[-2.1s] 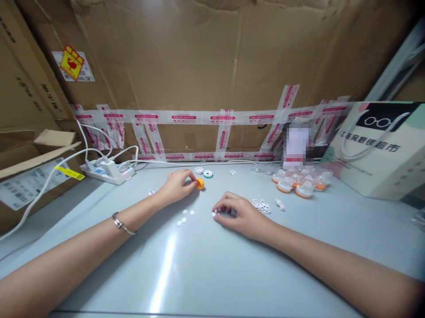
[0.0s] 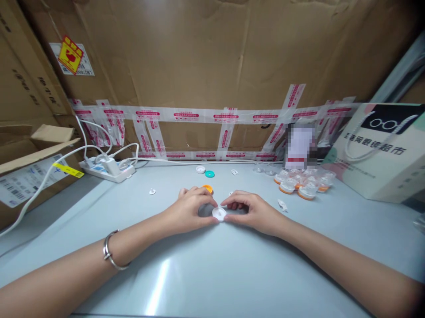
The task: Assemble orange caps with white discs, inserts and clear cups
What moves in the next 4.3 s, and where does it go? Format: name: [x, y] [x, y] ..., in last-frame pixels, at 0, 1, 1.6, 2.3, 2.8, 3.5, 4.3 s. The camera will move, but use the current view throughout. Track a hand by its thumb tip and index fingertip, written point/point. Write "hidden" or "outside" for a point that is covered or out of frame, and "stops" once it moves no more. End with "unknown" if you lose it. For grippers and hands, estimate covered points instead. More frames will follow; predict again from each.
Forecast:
left hand: [220, 222]/[219, 211] [138, 183]/[139, 183] [142, 185]/[143, 187] [211, 201]/[215, 201] [213, 204]/[214, 207] [209, 202]/[213, 203] [208, 209]/[216, 209]
right hand: [225, 218]/[220, 209] [221, 220]/[217, 213] [221, 218]/[216, 210] [216, 211]/[213, 204] [217, 211]/[212, 203] [217, 211]/[213, 203] [222, 207]/[216, 208]

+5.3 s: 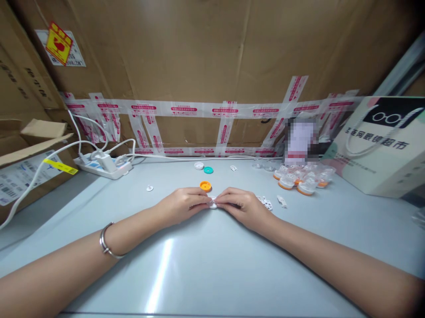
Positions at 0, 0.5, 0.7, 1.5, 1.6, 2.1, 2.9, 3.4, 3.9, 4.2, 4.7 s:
tiny white disc: [184, 208] [184, 208] [184, 208] [184, 208] [184, 208] [184, 208] [184, 208] [184, 209] [188, 206] [199, 196] [208, 200]
left hand: [208, 206]/[215, 205] [207, 206]/[213, 206] [206, 206]/[214, 204] [207, 207]/[212, 206] [207, 207]/[213, 206] [208, 207]/[213, 207] [178, 185]/[178, 188] [185, 209]/[187, 206] [184, 207]/[188, 210] [196, 198]/[199, 201] [205, 201]/[207, 203]
right hand: [220, 204]/[210, 206] [220, 205]/[210, 207] [220, 206]/[210, 207] [219, 206]/[210, 207] [219, 206]/[210, 207] [219, 206]/[212, 208] [224, 199]/[234, 212] [224, 204]/[247, 213] [222, 200]/[230, 207] [213, 209]/[212, 193] [213, 209]/[212, 200]

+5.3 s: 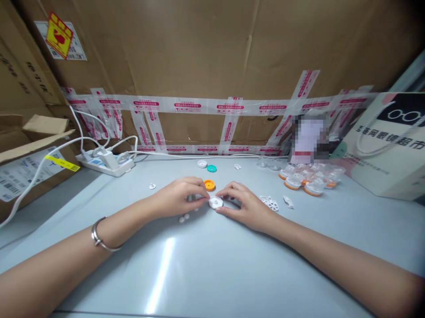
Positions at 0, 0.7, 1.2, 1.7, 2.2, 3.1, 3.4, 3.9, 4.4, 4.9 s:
white disc with center hole: [216, 202] [216, 203] [216, 202] [215, 203] [215, 203] [215, 210] stops
tiny white disc: [197, 209] [208, 207] hidden hidden hidden hidden hidden hidden hidden hidden
left hand: [205, 201]/[210, 203] [202, 209]/[209, 212] [217, 205]/[218, 191] [217, 208]/[217, 199] [216, 209]/[217, 200] [215, 217]/[219, 204] [215, 220]/[218, 205] [213, 218]/[218, 204] [214, 218]/[217, 210] [215, 209]/[218, 211]
right hand: [219, 209]/[215, 200] [229, 203]/[224, 193] [231, 196]/[224, 195] [226, 204]/[217, 205] [228, 204]/[218, 206] [226, 215]/[221, 207] [226, 214]/[220, 207] [224, 219]/[220, 206] [217, 221]/[213, 209] [217, 221]/[214, 211]

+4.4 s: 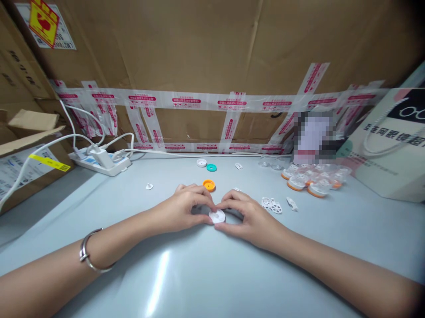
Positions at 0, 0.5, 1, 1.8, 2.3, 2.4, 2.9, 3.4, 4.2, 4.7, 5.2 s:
left hand: [214, 222]/[218, 214] [216, 213]/[219, 215] [214, 211]/[210, 215] [212, 215]/[213, 215] [215, 217]/[218, 215] [216, 214]/[219, 214] [217, 213]/[217, 218] [218, 215]/[222, 216] [222, 213]/[216, 214] [217, 227]/[216, 212] [213, 219]/[220, 209]
right hand: [218, 226]/[213, 213] [217, 226]/[214, 215] [217, 225]/[215, 218] [218, 228]/[213, 216] [217, 228]/[213, 216] [218, 228]/[214, 217] [218, 227]/[216, 218] [217, 227]/[215, 217] [217, 228]/[221, 219] [216, 234]/[219, 215] [221, 222]/[220, 213]

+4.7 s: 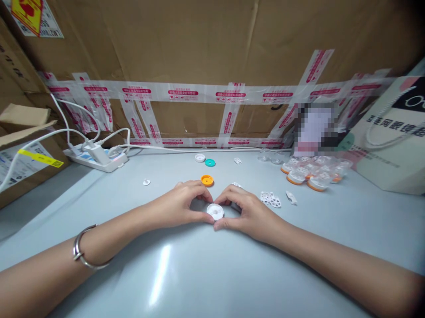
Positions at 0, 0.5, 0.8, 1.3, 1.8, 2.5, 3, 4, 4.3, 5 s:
orange cap: [207, 180] [207, 180] [207, 180] [207, 180] [207, 180] [215, 189] [215, 195] [202, 195] stops
white disc with center hole: [215, 212] [213, 207] [213, 208] [215, 209] [218, 211] [217, 211] [218, 211] [220, 212] [223, 216] [222, 221]
white ring-shaped cap: [200, 157] [200, 157] [200, 157] [203, 156] [191, 169] [191, 172] stops
left hand: [215, 221]/[214, 207] [210, 213]/[217, 204] [202, 183]/[205, 176] [204, 160]/[207, 155] [195, 175]/[201, 168] [215, 195]/[224, 181] [213, 192]/[220, 182] [203, 202]/[214, 189] [200, 209]/[216, 195] [221, 228]/[222, 214]
right hand: [214, 228]/[216, 209] [219, 216]/[217, 208] [218, 218]/[215, 205] [218, 218]/[213, 206] [223, 220]/[218, 208] [221, 222]/[217, 208] [221, 222]/[218, 206] [226, 221]/[221, 207] [226, 229]/[225, 212] [224, 221]/[223, 218]

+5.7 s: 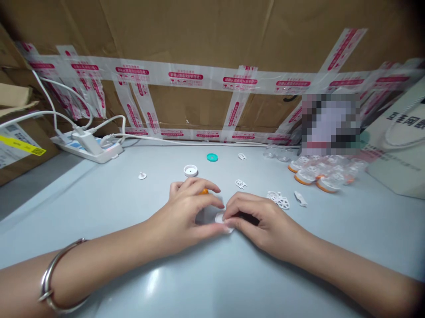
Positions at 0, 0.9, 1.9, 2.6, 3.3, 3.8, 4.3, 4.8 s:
orange cap: [204, 191] [204, 191] [204, 191] [201, 192] [211, 189] [221, 209] [224, 215] [221, 216]
left hand: [226, 227]/[224, 216] [215, 228]/[211, 232] [215, 231]/[216, 236] [200, 208]/[209, 189] [205, 186]/[215, 179] [220, 213]/[226, 191] [221, 225]/[236, 211] [220, 228]/[228, 213]
right hand: [228, 219]/[226, 226] [224, 238]/[229, 238] [225, 241]/[226, 231] [227, 232]/[221, 207] [223, 231]/[221, 214] [225, 227]/[224, 214] [225, 229]/[221, 214] [227, 230]/[221, 213]

